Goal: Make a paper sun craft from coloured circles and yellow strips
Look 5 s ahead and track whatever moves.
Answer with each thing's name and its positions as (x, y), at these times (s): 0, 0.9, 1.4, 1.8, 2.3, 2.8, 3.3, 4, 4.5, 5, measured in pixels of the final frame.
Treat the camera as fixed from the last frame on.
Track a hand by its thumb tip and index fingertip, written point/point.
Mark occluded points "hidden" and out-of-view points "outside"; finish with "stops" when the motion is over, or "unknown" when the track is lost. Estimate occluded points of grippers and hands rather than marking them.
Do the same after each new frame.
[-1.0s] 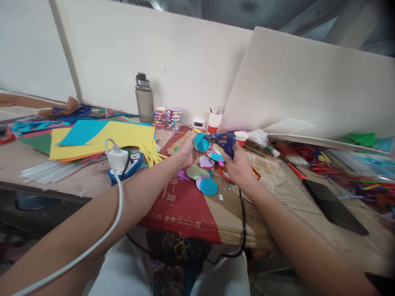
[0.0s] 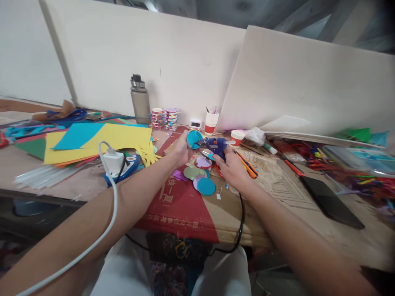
teal round craft disc with white rim: (194, 139) (198, 143) (197, 143) (199, 145) (198, 143) (195, 138) (196, 138) (197, 139) (203, 145) (199, 140)
left hand: (188, 130)/(199, 133) (195, 131)/(205, 135) (196, 132)/(204, 136) (197, 133)/(207, 139) (197, 132)/(205, 137) (187, 129)/(198, 133) (188, 128)/(198, 133) (190, 130)/(199, 134) (199, 134)/(207, 139) (192, 130)/(200, 135)

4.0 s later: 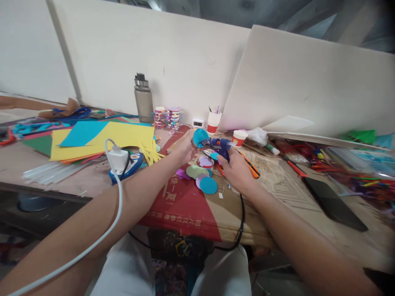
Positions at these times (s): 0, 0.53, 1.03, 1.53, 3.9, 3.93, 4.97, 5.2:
teal round craft disc with white rim: (201, 138) (206, 144) (202, 140) (201, 140) (196, 139) (196, 139) (210, 143) (212, 144)
blue hot glue gun: (222, 146) (227, 142) (227, 144) (223, 147) (279, 168) stops
teal circle with purple strips: (214, 155) (214, 155) (214, 155) (214, 155) (215, 155) (215, 155) (212, 143) (213, 144)
left hand: (193, 129)/(203, 133) (202, 133)/(210, 139) (195, 129)/(203, 134) (197, 130)/(204, 134) (189, 130)/(199, 131) (189, 130)/(199, 130) (205, 132)/(212, 138) (211, 136)/(214, 139)
right hand: (219, 155)/(218, 148) (222, 150)/(222, 143) (223, 151)/(223, 144) (219, 155)/(218, 147) (220, 156)/(223, 160) (220, 156)/(223, 160) (218, 144)/(220, 146) (218, 144)/(220, 146)

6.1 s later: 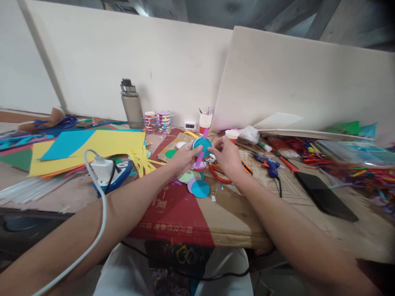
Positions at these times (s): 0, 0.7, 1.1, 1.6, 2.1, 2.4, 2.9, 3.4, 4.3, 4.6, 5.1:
teal round craft disc with white rim: (201, 149) (203, 149) (204, 149) (205, 149) (210, 142) (208, 142) (204, 148) stops
teal circle with purple strips: (203, 149) (204, 149) (205, 149) (205, 148) (210, 141) (208, 141) (204, 148) stops
left hand: (206, 146)/(207, 145) (208, 149)/(204, 152) (208, 150)/(205, 153) (202, 140)/(203, 146) (198, 135)/(206, 141) (208, 148)/(205, 147) (200, 147)/(200, 148) (205, 151)/(204, 152) (207, 151)/(207, 151) (207, 149)/(203, 153) (207, 151)/(206, 154)
right hand: (209, 148)/(214, 147) (209, 146)/(211, 148) (209, 147)/(210, 148) (210, 146)/(211, 147) (212, 144)/(215, 146) (205, 145)/(207, 146) (207, 147)/(210, 146) (206, 150)/(207, 149) (207, 150)/(209, 151) stops

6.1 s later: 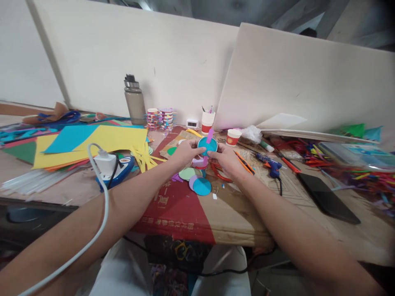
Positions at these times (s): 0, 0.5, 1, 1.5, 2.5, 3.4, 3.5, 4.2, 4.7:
teal round craft disc with white rim: (207, 147) (206, 149) (207, 146) (206, 145) (194, 140) (188, 141) (188, 141) (193, 145) (203, 144)
teal circle with purple strips: (207, 147) (206, 150) (207, 148) (207, 146) (194, 140) (188, 141) (188, 141) (193, 145) (204, 141)
lavender paper circle: (199, 162) (199, 162) (199, 162) (199, 162) (199, 162) (199, 162) (199, 162) (207, 151) (209, 145)
left hand: (208, 149)/(205, 150) (208, 147)/(205, 149) (209, 148)/(210, 145) (208, 147)/(209, 143) (198, 134)/(196, 136) (189, 132)/(188, 136) (189, 133)/(189, 135) (195, 137)/(195, 138) (204, 136)/(209, 135)
right hand: (206, 153)/(209, 150) (209, 146)/(211, 149) (213, 146)/(211, 145) (211, 147)/(211, 144) (215, 142)/(216, 143) (204, 169)/(203, 170) (204, 166)/(204, 168) (213, 147)/(212, 146) (213, 143)/(212, 141)

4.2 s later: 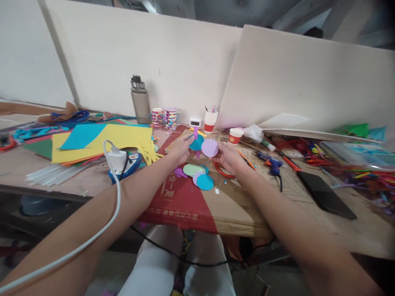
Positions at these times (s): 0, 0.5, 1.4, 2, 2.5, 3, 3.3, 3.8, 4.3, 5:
teal round craft disc with white rim: (196, 143) (206, 141) (204, 134) (206, 137) (206, 138) (208, 146) (206, 146) (207, 143) (205, 149) (207, 144)
teal circle with purple strips: (196, 143) (207, 139) (207, 130) (209, 131) (208, 132) hidden hidden hidden (208, 154) (210, 144)
lavender paper circle: (210, 148) (212, 142) (214, 137) (213, 137) (212, 138) (211, 140) (210, 142) (213, 144) (213, 144) (216, 141)
left hand: (198, 135)/(198, 136) (207, 134)/(212, 133) (209, 139)/(210, 120) (212, 144)/(215, 123) (210, 148)/(214, 126) (207, 138)/(213, 139) (203, 136)/(212, 141) (211, 144)/(213, 137) (205, 137)/(213, 141) (210, 144)/(215, 137)
right hand: (216, 145)/(215, 144) (215, 141)/(214, 139) (208, 147)/(216, 129) (208, 147)/(214, 126) (208, 147)/(212, 125) (211, 141)/(211, 143) (219, 136)/(213, 150) (207, 151)/(210, 139) (220, 153)/(204, 135) (211, 151)/(212, 134)

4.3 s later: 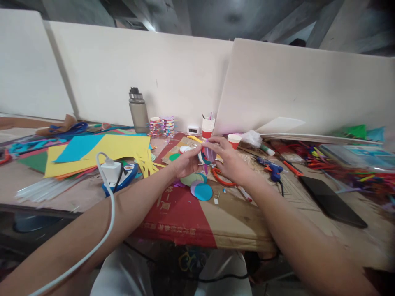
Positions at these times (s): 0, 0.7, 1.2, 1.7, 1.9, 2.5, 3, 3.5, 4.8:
teal round craft disc with white rim: (203, 157) (205, 152) (202, 146) (203, 148) (203, 148) (203, 148) (203, 149) (204, 149) (200, 151)
teal circle with purple strips: (206, 162) (208, 152) (205, 146) hidden hidden hidden hidden hidden (203, 151)
lavender paper circle: (210, 152) (213, 149) (211, 148) (211, 149) (210, 150) (210, 148) (211, 149) (210, 150) (199, 145)
left hand: (202, 145)/(211, 148) (207, 152)/(212, 145) (207, 152)/(210, 140) (210, 157)/(212, 136) (209, 157)/(212, 135) (208, 159)/(211, 135) (208, 161)/(211, 136) (208, 162)/(211, 138) (198, 144)/(203, 140)
right hand: (218, 161)/(201, 144) (208, 159)/(209, 141) (207, 160)/(209, 137) (210, 159)/(209, 137) (210, 158)/(209, 138) (204, 161)/(215, 137) (207, 158)/(211, 139) (207, 158)/(209, 139) (213, 150)/(215, 143)

